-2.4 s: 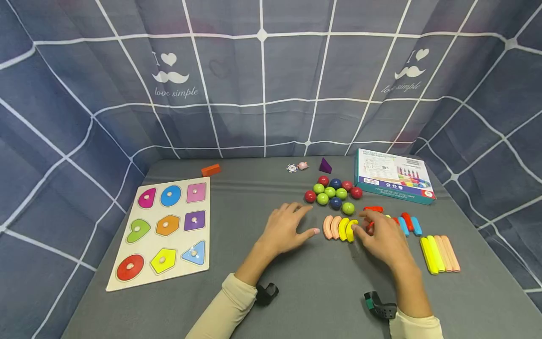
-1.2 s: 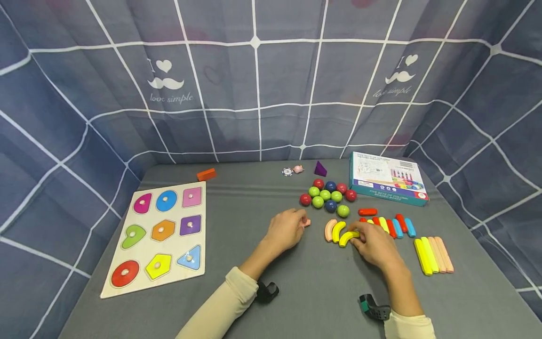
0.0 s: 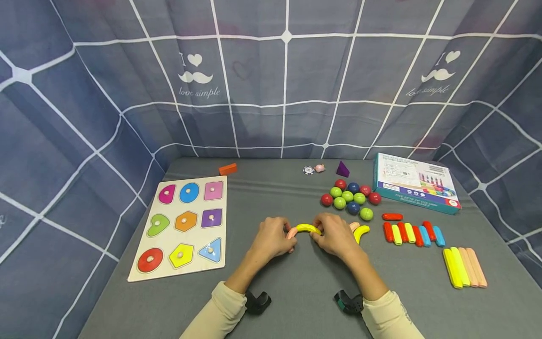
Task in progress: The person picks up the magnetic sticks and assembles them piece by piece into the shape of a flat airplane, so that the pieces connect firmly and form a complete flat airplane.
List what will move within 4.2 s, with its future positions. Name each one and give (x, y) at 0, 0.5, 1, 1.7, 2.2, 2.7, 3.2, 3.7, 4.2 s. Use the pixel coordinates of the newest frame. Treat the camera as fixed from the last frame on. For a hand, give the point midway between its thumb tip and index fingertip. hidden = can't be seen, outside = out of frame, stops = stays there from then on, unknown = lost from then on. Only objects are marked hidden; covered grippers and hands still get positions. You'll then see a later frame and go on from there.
peach curved magnetic stick: (291, 234) (291, 254) (291, 258) (288, 258) (288, 257) (288, 258) (289, 259) (285, 263) (284, 262)
yellow curved magnetic stick: (308, 228) (302, 230) (296, 231) (292, 230) (292, 230) (293, 230) (289, 230) stops
short red magnetic stick: (392, 217) (392, 217) (392, 217) (392, 216) (334, 216) (311, 231) (308, 229) (302, 230) (302, 231)
right hand: (312, 233) (304, 234) (328, 218) (393, 218) (334, 220) (309, 234) (310, 234) (342, 209) (367, 213)

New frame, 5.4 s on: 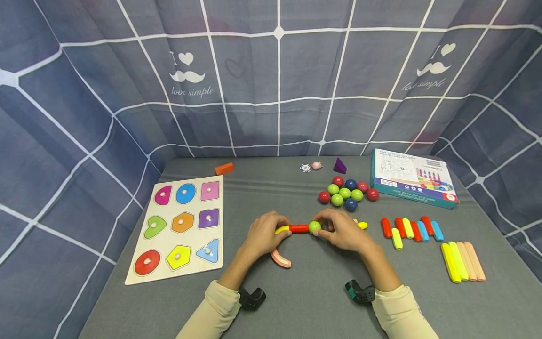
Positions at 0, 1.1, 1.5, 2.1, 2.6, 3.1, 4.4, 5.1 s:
peach curved magnetic stick: (280, 260) (276, 263) (276, 263) (276, 263) (276, 265) (275, 267) stops
green magnetic ball: (315, 228) (313, 232) (313, 232) (314, 233) (314, 234) (315, 237) stops
short red magnetic stick: (386, 228) (387, 229) (383, 228) (323, 219) (317, 220) (314, 222) stops
short yellow magnetic stick: (396, 238) (396, 238) (396, 238) (396, 238) (396, 238) (396, 238) (396, 238) (369, 233)
left hand: (290, 232) (292, 235) (292, 235) (293, 235) (293, 236) (306, 241) stops
right hand: (312, 230) (385, 223) (381, 220) (321, 212) (316, 214) (312, 217) (400, 234) (370, 241)

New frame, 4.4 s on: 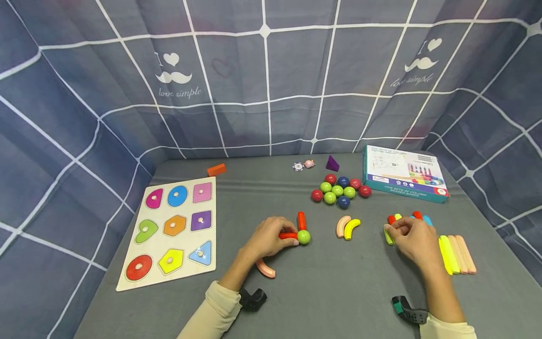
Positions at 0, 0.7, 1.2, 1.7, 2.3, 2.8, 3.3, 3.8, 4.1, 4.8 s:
short yellow magnetic stick: (388, 234) (361, 230) (319, 239) (315, 243) (316, 245) (315, 245) (315, 245) (315, 245) (315, 243) (312, 241)
blue magnetic ball: (343, 202) (343, 202) (343, 202) (343, 202) (343, 202) (342, 202) (318, 203) (300, 208) (298, 210) (293, 209)
right hand: (392, 230) (362, 238) (321, 245) (318, 249) (343, 204) (342, 204) (318, 205) (301, 211) (299, 211) (329, 200)

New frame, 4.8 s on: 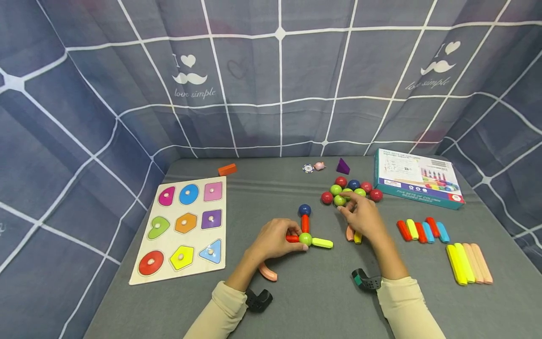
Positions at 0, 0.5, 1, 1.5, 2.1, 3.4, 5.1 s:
green magnetic ball: (340, 200) (340, 204) (334, 225) (334, 237) (334, 237) (337, 242) (337, 242)
left hand: (303, 245) (301, 244) (300, 240) (299, 239) (299, 244) (298, 231) (298, 232)
right hand: (340, 202) (338, 205) (334, 231) (334, 242) (348, 225) (410, 222) (485, 245)

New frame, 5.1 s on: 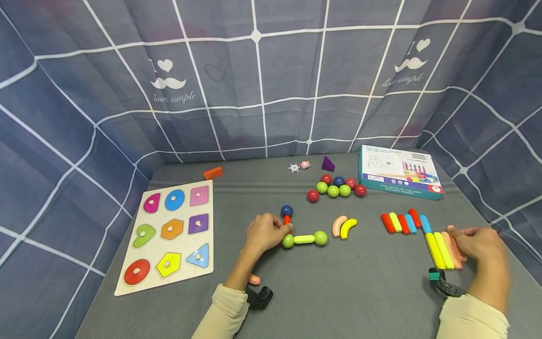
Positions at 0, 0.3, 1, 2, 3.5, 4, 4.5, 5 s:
long peach magnetic stick: (457, 245) (415, 235) (321, 212) (318, 222) (317, 228) stops
peach curved magnetic stick: (337, 225) (337, 225) (337, 225) (337, 225) (335, 221) (302, 204) (290, 203) (292, 203)

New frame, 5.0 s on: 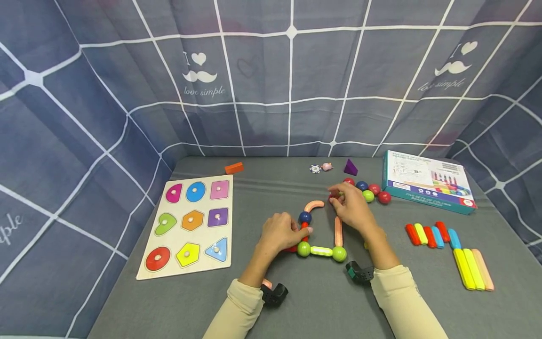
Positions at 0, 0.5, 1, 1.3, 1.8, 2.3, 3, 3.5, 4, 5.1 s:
peach curved magnetic stick: (267, 283) (267, 283) (267, 283) (267, 283) (267, 283) (267, 283) (267, 283) (267, 283) (267, 283) (266, 261)
yellow curved magnetic stick: hidden (260, 254) (260, 254) (260, 254) (260, 254) (260, 254) (260, 254) (260, 254) (260, 258) (269, 232)
short red magnetic stick: (292, 250) (292, 250) (292, 250) (292, 250) (292, 250) (292, 250) (292, 250) (292, 250) (290, 249) (288, 228)
green magnetic ball: (303, 249) (303, 249) (303, 249) (303, 249) (303, 249) (303, 249) (303, 249) (303, 249) (303, 249) (302, 229)
short red magnetic stick: (304, 231) (305, 233) (305, 233) (305, 233) (305, 233) (305, 233) (305, 233) (305, 233) (305, 233) (302, 214)
short yellow magnetic stick: (321, 251) (321, 251) (321, 251) (321, 251) (321, 251) (321, 251) (321, 251) (321, 251) (321, 251) (319, 228)
blue magnetic ball: (305, 218) (305, 218) (305, 218) (305, 218) (305, 218) (305, 218) (305, 218) (305, 218) (305, 218) (303, 201)
green magnetic ball: (340, 253) (340, 253) (340, 253) (340, 253) (340, 253) (340, 253) (340, 253) (340, 253) (340, 253) (337, 229)
long peach magnetic stick: (339, 232) (339, 232) (339, 232) (339, 232) (339, 232) (339, 232) (335, 229) (335, 229) (335, 226) (331, 208)
peach curved magnetic stick: (313, 204) (314, 204) (315, 204) (314, 203) (315, 203) (315, 203) (315, 204) (316, 204) (316, 204) (311, 189)
red magnetic ball: hidden (334, 200) (336, 202) (335, 203) (330, 204) (332, 206) (332, 206) (332, 206) (332, 206) (327, 190)
left hand: (302, 235) (310, 207) (309, 210) (308, 210) (308, 210) (308, 211) (309, 211) (307, 210) (288, 249) (281, 240)
right hand: (328, 197) (333, 201) (333, 203) (332, 205) (333, 206) (340, 231) (335, 230) (335, 231) (334, 229) (410, 229)

